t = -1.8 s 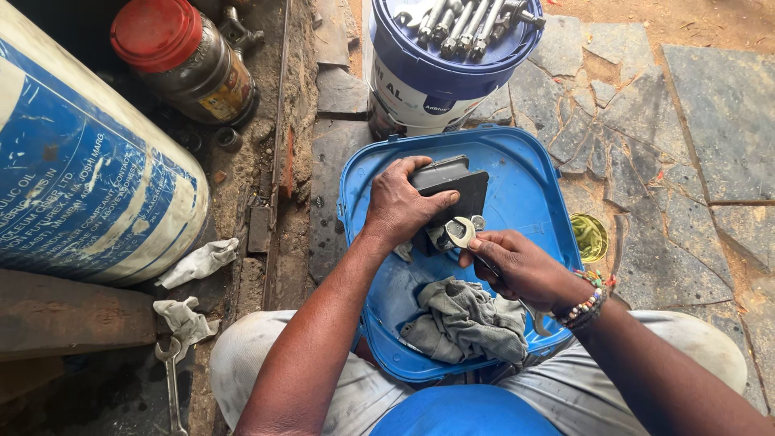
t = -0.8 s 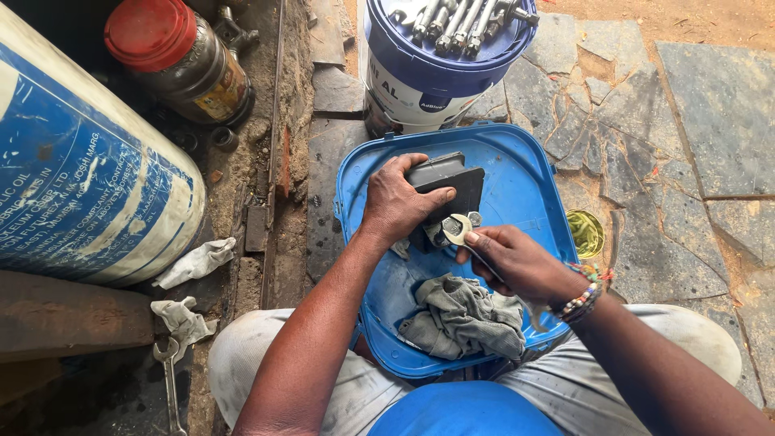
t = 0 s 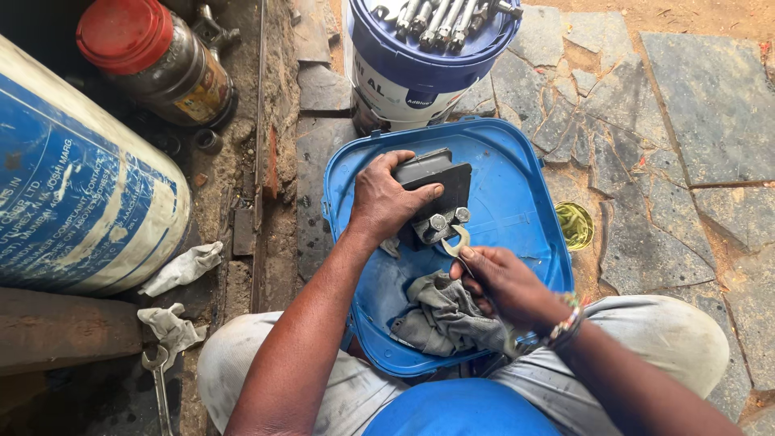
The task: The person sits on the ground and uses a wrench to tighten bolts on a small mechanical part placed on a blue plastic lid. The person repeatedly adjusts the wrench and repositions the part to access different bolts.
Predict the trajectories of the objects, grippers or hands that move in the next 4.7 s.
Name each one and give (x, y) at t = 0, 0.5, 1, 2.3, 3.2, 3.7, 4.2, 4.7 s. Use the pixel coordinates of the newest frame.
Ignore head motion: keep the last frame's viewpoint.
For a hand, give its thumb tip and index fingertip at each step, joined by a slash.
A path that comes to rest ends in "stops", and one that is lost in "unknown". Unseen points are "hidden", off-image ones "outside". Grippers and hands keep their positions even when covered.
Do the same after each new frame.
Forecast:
steel double open-ended wrench: (484, 294) (454, 292) (476, 298) (421, 290) (426, 287) (487, 283) (415, 290) (482, 281)
right hand: (463, 252)/(455, 278) (444, 246)/(430, 265) (460, 257)/(447, 279) (438, 258)/(416, 264) (440, 251)/(418, 257) (465, 246)/(454, 268) (436, 253)/(413, 260) (462, 243)/(450, 266)

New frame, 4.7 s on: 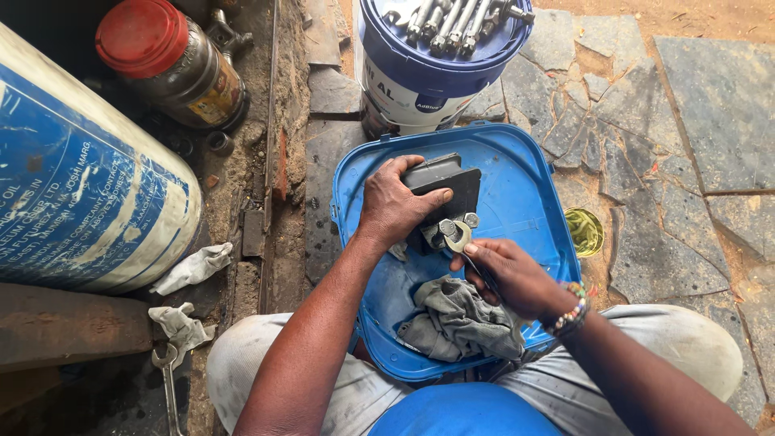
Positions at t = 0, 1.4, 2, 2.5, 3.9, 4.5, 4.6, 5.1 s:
steel double open-ended wrench: (489, 287) (456, 296) (486, 295) (417, 288) (484, 293) (416, 298) (431, 307) (465, 294)
right hand: (469, 249)/(457, 271) (453, 253)/(437, 269) (468, 254)/(457, 277) (434, 261)/(415, 263) (467, 255)/(450, 274) (430, 266)/(410, 275) (437, 271)/(418, 284) (454, 251)/(438, 271)

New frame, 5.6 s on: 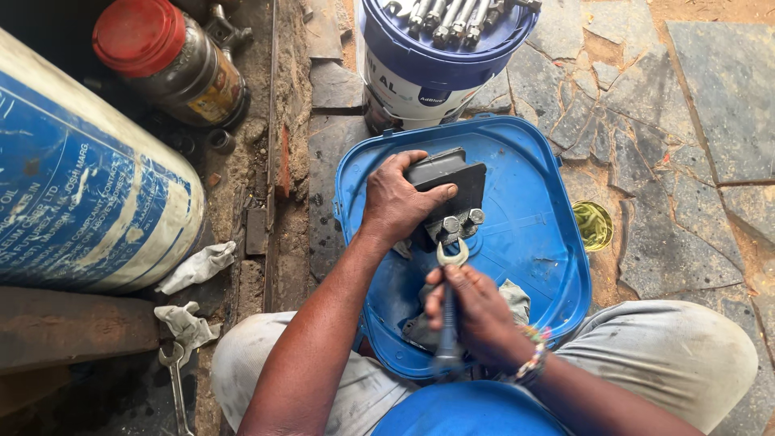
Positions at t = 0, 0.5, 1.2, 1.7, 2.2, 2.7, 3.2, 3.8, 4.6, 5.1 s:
steel double open-ended wrench: (449, 310) (474, 291) (491, 290) (428, 290) (496, 275) (432, 296) (498, 281) (452, 295) (482, 286) (472, 303)
right hand: (449, 264)/(429, 278) (461, 245)/(445, 264) (473, 247)/(462, 268) (448, 259)/(430, 267) (470, 237)/(463, 265) (442, 263)/(428, 270) (471, 243)/(463, 269) (458, 252)/(440, 270) (463, 242)/(455, 269) (468, 261)/(456, 287)

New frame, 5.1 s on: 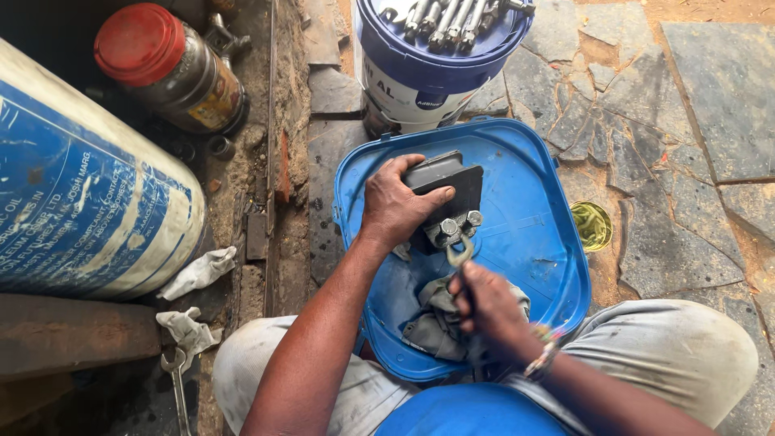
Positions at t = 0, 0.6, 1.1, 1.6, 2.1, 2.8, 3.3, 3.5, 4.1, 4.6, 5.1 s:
steel double open-ended wrench: (471, 306) (486, 287) (477, 303) (500, 277) (466, 302) (502, 280) (515, 258) (502, 274) (492, 298) (505, 273) (459, 306)
right hand: (467, 264)/(455, 290) (465, 247)/(462, 278) (468, 260)/(457, 284) (468, 244)/(469, 273) (462, 259)/(450, 283) (478, 243)/(481, 277) (474, 235)/(493, 270) (470, 243)/(480, 276) (478, 256)/(471, 286) (473, 243)/(482, 275) (459, 263)/(446, 289)

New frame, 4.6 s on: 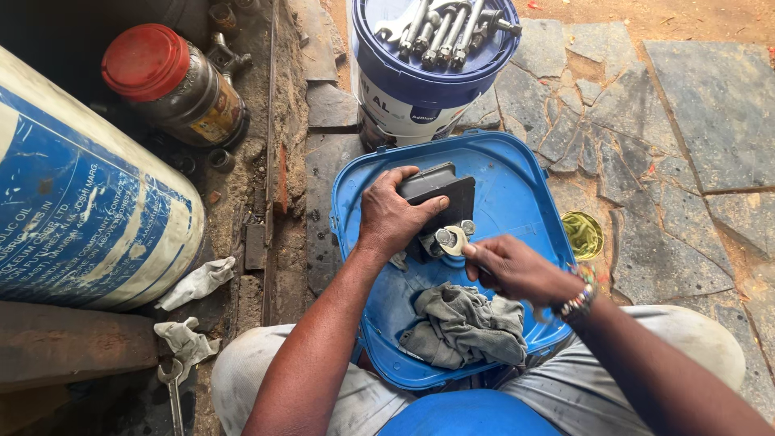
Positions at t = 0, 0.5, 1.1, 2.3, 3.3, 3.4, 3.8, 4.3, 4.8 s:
steel double open-ended wrench: (496, 279) (453, 311) (492, 281) (488, 289) (509, 260) (506, 265) (484, 295) (487, 301) (495, 287)
right hand: (465, 249)/(474, 281) (452, 269)/(439, 294) (462, 247)/(471, 280) (459, 255)/(462, 282) (468, 238)/(491, 273) (467, 240)/(489, 274) (462, 261)/(460, 285) (470, 261)/(464, 288) (481, 247)/(467, 281)

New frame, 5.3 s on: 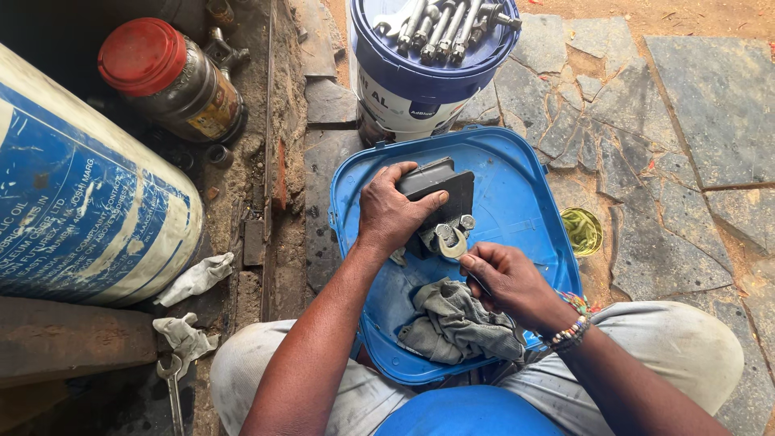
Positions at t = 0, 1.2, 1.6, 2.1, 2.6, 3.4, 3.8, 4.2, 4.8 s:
steel double open-ended wrench: (488, 292) (466, 305) (489, 290) (484, 292) (459, 308) (473, 300) (437, 306) (476, 306) (479, 298)
right hand: (464, 260)/(467, 279) (463, 262)/(440, 283) (465, 258)/(461, 268) (459, 261)/(455, 270) (474, 260)/(444, 283) (452, 262)/(451, 278) (445, 256)/(424, 270) (472, 261)/(447, 276) (456, 258)/(454, 274)

